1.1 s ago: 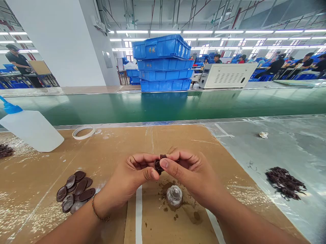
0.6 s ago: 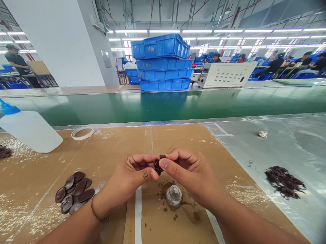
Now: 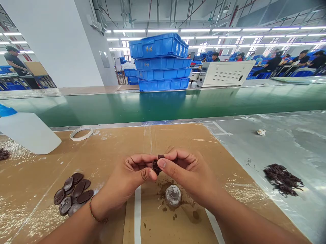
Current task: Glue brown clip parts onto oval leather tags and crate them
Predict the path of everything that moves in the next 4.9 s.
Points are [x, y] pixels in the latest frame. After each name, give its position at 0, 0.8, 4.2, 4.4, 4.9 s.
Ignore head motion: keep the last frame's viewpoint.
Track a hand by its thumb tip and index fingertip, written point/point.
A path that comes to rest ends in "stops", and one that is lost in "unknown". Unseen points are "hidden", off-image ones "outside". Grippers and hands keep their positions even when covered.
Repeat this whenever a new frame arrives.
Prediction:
right hand: [154, 165]/[162, 170] [159, 158]/[163, 166] outside [278, 158]/[280, 159] [263, 122]/[260, 120]

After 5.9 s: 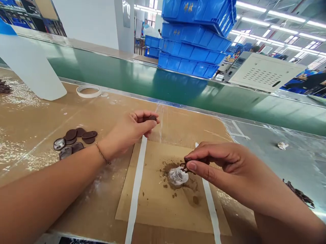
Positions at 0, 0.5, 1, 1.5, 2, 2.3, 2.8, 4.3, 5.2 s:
brown oval leather tag: [152, 120] [155, 123] [157, 123] [158, 120] [159, 119] [159, 121] [182, 140] [182, 144] [176, 150]
brown clip part: [187, 165] [182, 166] [181, 166] [181, 167] [181, 167] [190, 161] [204, 142] [188, 145] [189, 145]
left hand: [160, 121]/[159, 118] [161, 132]/[165, 125] [161, 133]/[169, 123] [164, 129]/[169, 118] [163, 129]/[167, 112] [164, 130]/[167, 112] [186, 153]/[191, 130] [189, 156]/[188, 135] [183, 154]/[184, 144]
right hand: [185, 163]/[182, 166] [180, 167]/[183, 174] [179, 169]/[183, 176] [180, 169]/[185, 176] [179, 168]/[185, 176] [187, 161]/[192, 167] [208, 138]/[207, 138] [189, 148]/[187, 147] [189, 145]/[192, 155]

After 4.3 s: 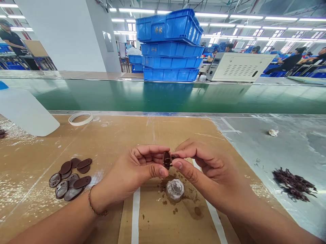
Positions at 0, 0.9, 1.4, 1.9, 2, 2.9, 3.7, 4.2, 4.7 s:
brown oval leather tag: [167, 160] [164, 166] [163, 168] stops
left hand: [174, 171]/[171, 150] [171, 169]/[170, 159] [170, 167]/[166, 160] [169, 166]/[167, 158] [169, 165]/[167, 158] [170, 167]/[166, 157] [167, 166]/[166, 156] stops
right hand: [174, 163]/[172, 162] [169, 162]/[176, 170] [171, 160]/[174, 170] [168, 163]/[173, 171] [168, 163]/[173, 171] [168, 163]/[173, 172] [169, 161]/[173, 171] [167, 164]/[173, 172] [167, 164]/[173, 172]

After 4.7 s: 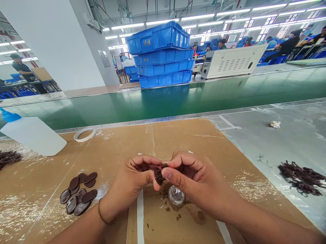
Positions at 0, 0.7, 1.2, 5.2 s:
left hand: [165, 175]/[161, 165] [165, 176]/[162, 164] [164, 173]/[162, 165] [136, 141]/[136, 141]

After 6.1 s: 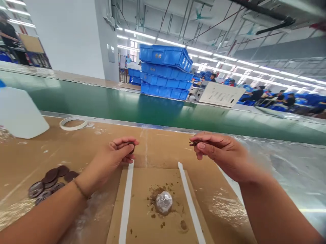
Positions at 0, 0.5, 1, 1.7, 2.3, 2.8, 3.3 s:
brown oval leather tag: [131, 148] [134, 145] [131, 142] [130, 140] [142, 148] [158, 172] [158, 172]
brown clip part: [195, 143] [171, 189] [164, 192] [166, 193] [178, 167] [168, 173] [165, 173]
left hand: [137, 143]/[136, 141] [140, 148]/[141, 136] [138, 149]/[139, 136] [136, 146]/[137, 134] [147, 156]/[148, 141] [162, 180]/[166, 161] [161, 177]/[166, 160]
right hand: [197, 146]/[191, 143] [172, 190]/[171, 192] [164, 191]/[164, 199] [166, 192]/[168, 200] [181, 164]/[182, 163] [171, 172]/[169, 171] [166, 177]/[163, 174]

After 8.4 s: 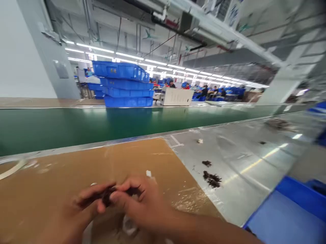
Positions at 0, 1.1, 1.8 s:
brown oval leather tag: [106, 198] [113, 195] [115, 196]
brown clip part: [111, 193] [118, 191] [119, 192]
left hand: [114, 198]/[116, 188] [114, 198]/[119, 186] [113, 198]/[123, 186]
right hand: [110, 199]/[118, 202] [116, 191]/[117, 192] [117, 188]/[118, 187]

